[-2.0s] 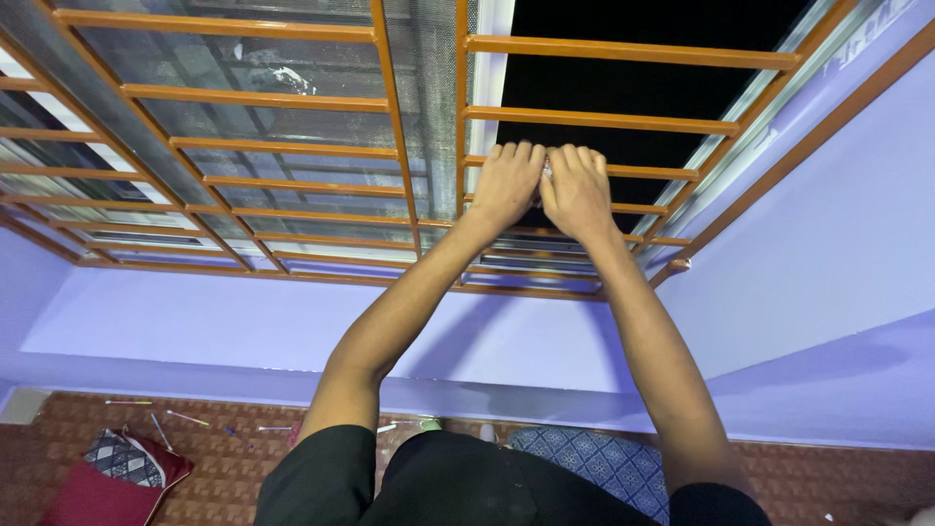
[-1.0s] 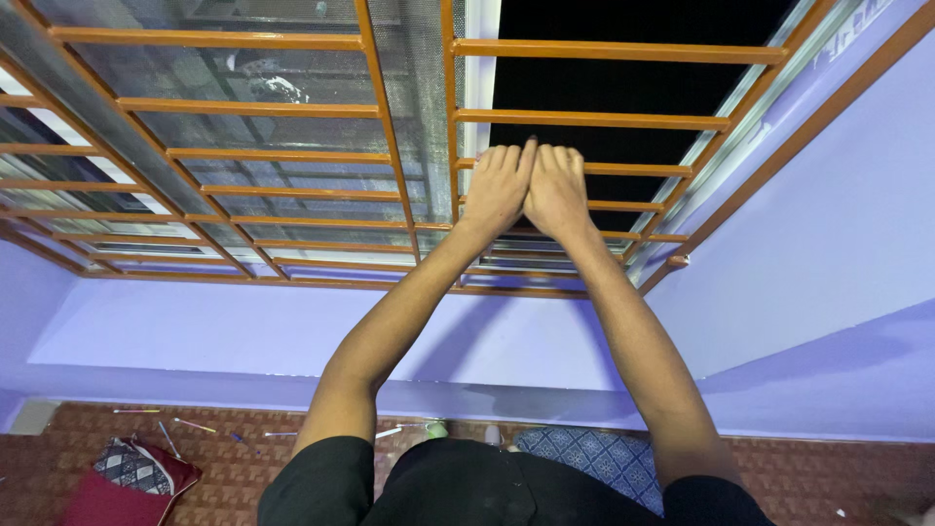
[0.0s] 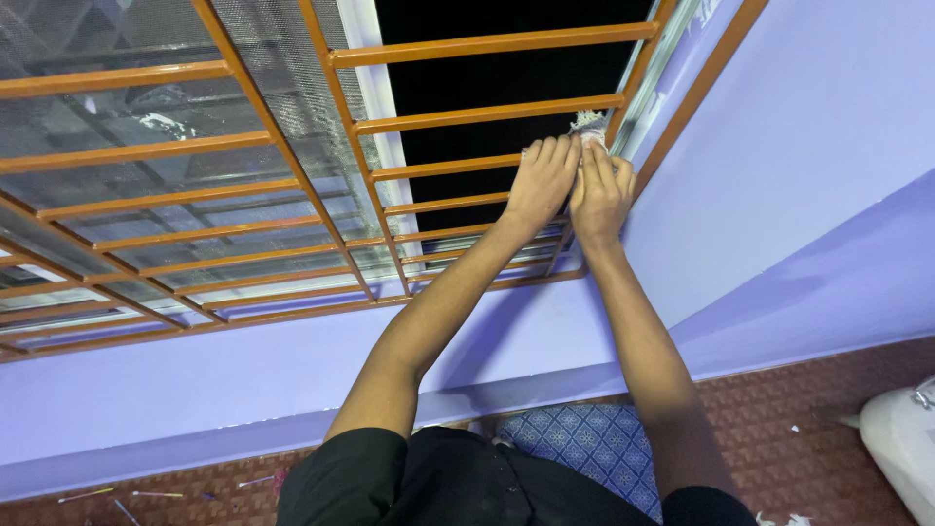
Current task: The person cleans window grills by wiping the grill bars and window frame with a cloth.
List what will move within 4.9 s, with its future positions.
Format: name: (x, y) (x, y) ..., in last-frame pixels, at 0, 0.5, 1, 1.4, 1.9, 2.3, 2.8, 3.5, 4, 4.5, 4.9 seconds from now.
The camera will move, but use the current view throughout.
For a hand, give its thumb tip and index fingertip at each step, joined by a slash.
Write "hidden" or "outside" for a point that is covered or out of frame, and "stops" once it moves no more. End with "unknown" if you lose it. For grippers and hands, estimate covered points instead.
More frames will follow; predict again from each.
frayed grey cloth with red stripe: (589, 136) (570, 179) (584, 144) (587, 139) (566, 145) (492, 160) (430, 176) (452, 142) (413, 136) (487, 132) (551, 130)
left hand: (565, 166)/(570, 142) (559, 154)/(562, 141) (566, 169)/(574, 141) (570, 165)/(580, 135) (556, 178)/(565, 149) (497, 205)/(496, 170) (400, 131)/(400, 117) (449, 136)/(444, 97) (408, 141)/(403, 120) (478, 136)/(471, 123) (543, 125)/(539, 112)
right hand: (581, 168)/(585, 147) (583, 159)/(583, 129) (591, 173)/(586, 150) (590, 166)/(592, 139) (580, 179)/(580, 152) (506, 182)/(516, 146) (436, 184)/(440, 137) (467, 96)/(489, 71) (411, 132)/(404, 110) (482, 128)/(481, 118) (553, 118)/(556, 107)

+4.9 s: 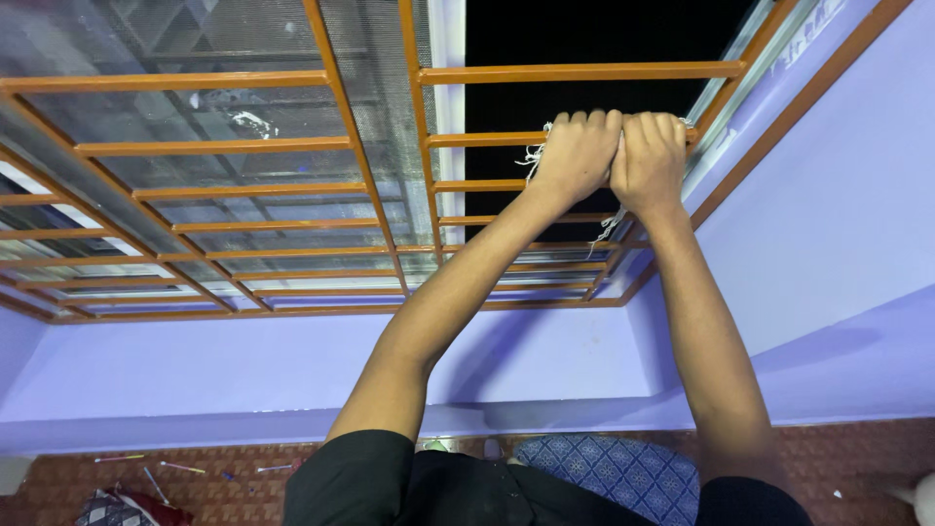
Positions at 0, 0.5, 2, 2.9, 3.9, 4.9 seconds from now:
frayed grey cloth with red stripe: (614, 149) (628, 166) (588, 142) (485, 152) (513, 148) (607, 144)
left hand: (605, 144)/(603, 132) (635, 151)/(636, 133) (575, 176)/(581, 132) (476, 172)/(476, 132) (506, 179)/(501, 123) (599, 168)/(603, 114)
right hand: (618, 137)/(621, 127) (636, 169)/(648, 134) (587, 166)/(598, 133) (493, 172)/(489, 133) (526, 164)/(518, 131) (616, 160)/(621, 117)

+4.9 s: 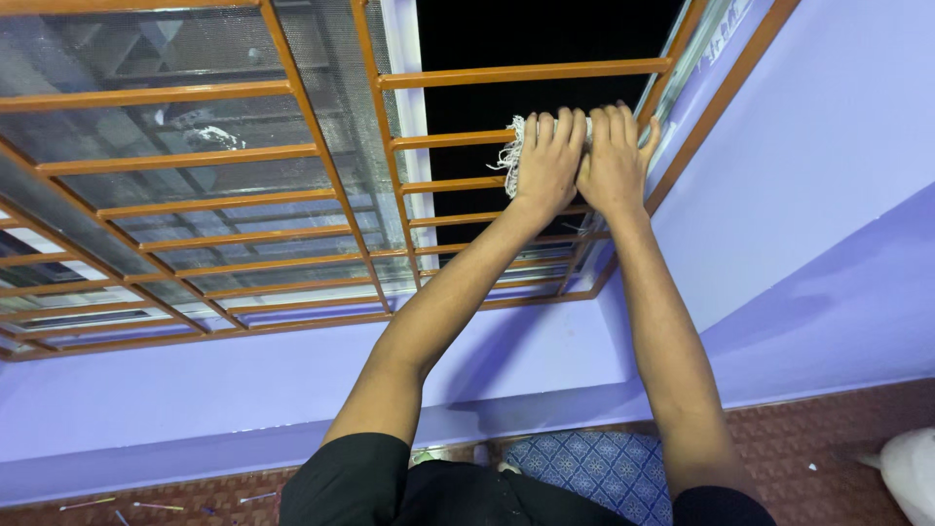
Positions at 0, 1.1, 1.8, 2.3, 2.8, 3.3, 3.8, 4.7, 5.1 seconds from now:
frayed grey cloth with red stripe: (581, 136) (632, 144) (675, 124) (678, 126) (642, 151) (624, 170) (627, 209) (609, 217) (597, 235)
left hand: (575, 159)/(577, 106) (620, 157)/(628, 126) (661, 111)/(648, 94) (667, 140)/(664, 108) (633, 176)/(648, 151) (631, 203)/(639, 183) (616, 234)/(623, 216) (601, 227)/(601, 209) (584, 252)/(588, 239)
right hand: (591, 151)/(593, 109) (629, 171)/(640, 162) (694, 122)/(705, 119) (676, 138)/(655, 127) (645, 157)/(632, 144) (631, 179)/(634, 157) (633, 215)/(627, 206) (608, 226)/(605, 214) (600, 238)/(603, 223)

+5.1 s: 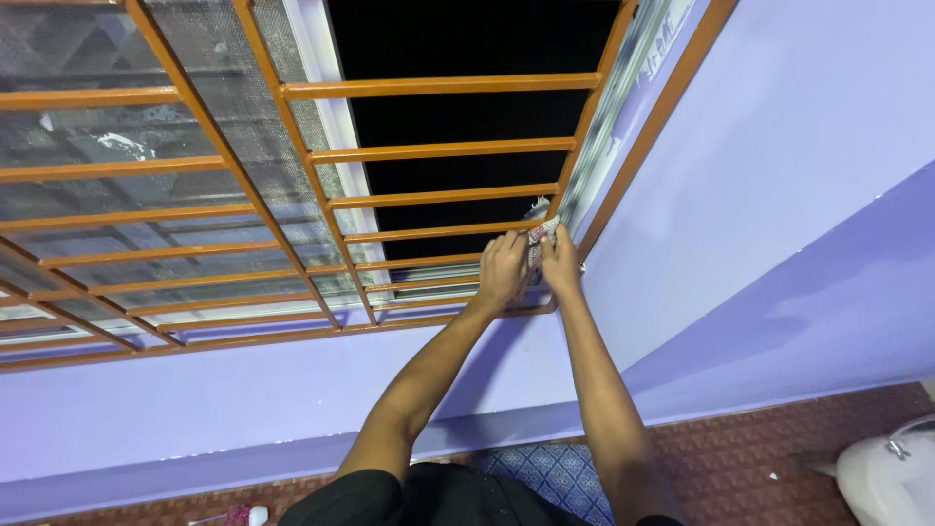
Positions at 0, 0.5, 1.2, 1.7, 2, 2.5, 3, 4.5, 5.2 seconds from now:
frayed grey cloth with red stripe: (539, 235) (548, 252) (542, 258) (509, 238) (419, 264) (305, 29) outside outside outside
left hand: (524, 253)/(527, 240) (530, 279)/(533, 266) (522, 279)/(523, 271) (472, 235)/(474, 221) (386, 235)/(391, 211) (217, 3)/outside outside outside outside
right hand: (544, 238)/(547, 223) (553, 271)/(558, 255) (556, 256)/(556, 241) (500, 251)/(548, 215) (421, 258)/(419, 234) outside outside outside outside

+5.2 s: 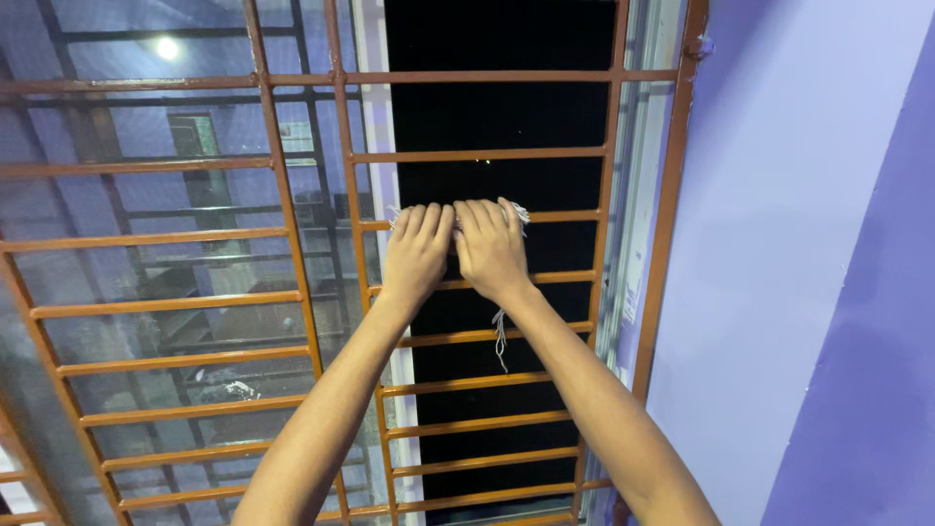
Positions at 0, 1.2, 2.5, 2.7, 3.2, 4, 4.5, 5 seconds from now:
frayed grey cloth with red stripe: (459, 222) (402, 220) (488, 284) (547, 281) (512, 280) (320, 197) (343, 237) (337, 270)
left hand: (444, 233)/(447, 206) (387, 234)/(393, 203) (472, 294)/(472, 266) (534, 292)/(536, 264) (487, 293)/(489, 268) (314, 213)/(309, 186) (331, 266)/(338, 237) (347, 282)/(356, 258)
right hand: (459, 231)/(459, 205) (409, 227)/(402, 202) (489, 291)/(489, 261) (549, 290)/(548, 262) (505, 293)/(507, 265) (336, 216)/(330, 182) (337, 265)/(323, 234) (335, 295)/(321, 266)

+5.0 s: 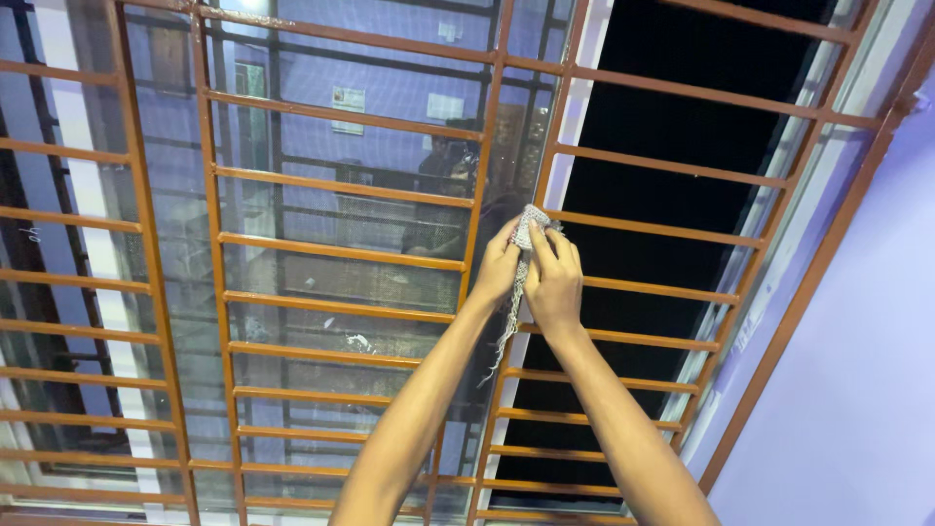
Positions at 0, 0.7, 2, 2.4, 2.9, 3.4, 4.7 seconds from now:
frayed grey cloth with red stripe: (527, 229) (511, 318) (507, 357) (515, 342) (492, 412) (492, 433) outside
left hand: (523, 242)/(533, 220) (496, 327)/(506, 304) (492, 366)/(503, 339) (496, 357)/(507, 325) (481, 424)/(492, 400) (474, 442)/(483, 420) outside
right hand: (537, 255)/(532, 224) (516, 338)/(509, 312) (512, 380)/(506, 354) (527, 357)/(524, 337) (503, 426)/(500, 407) (500, 449)/(495, 428) outside

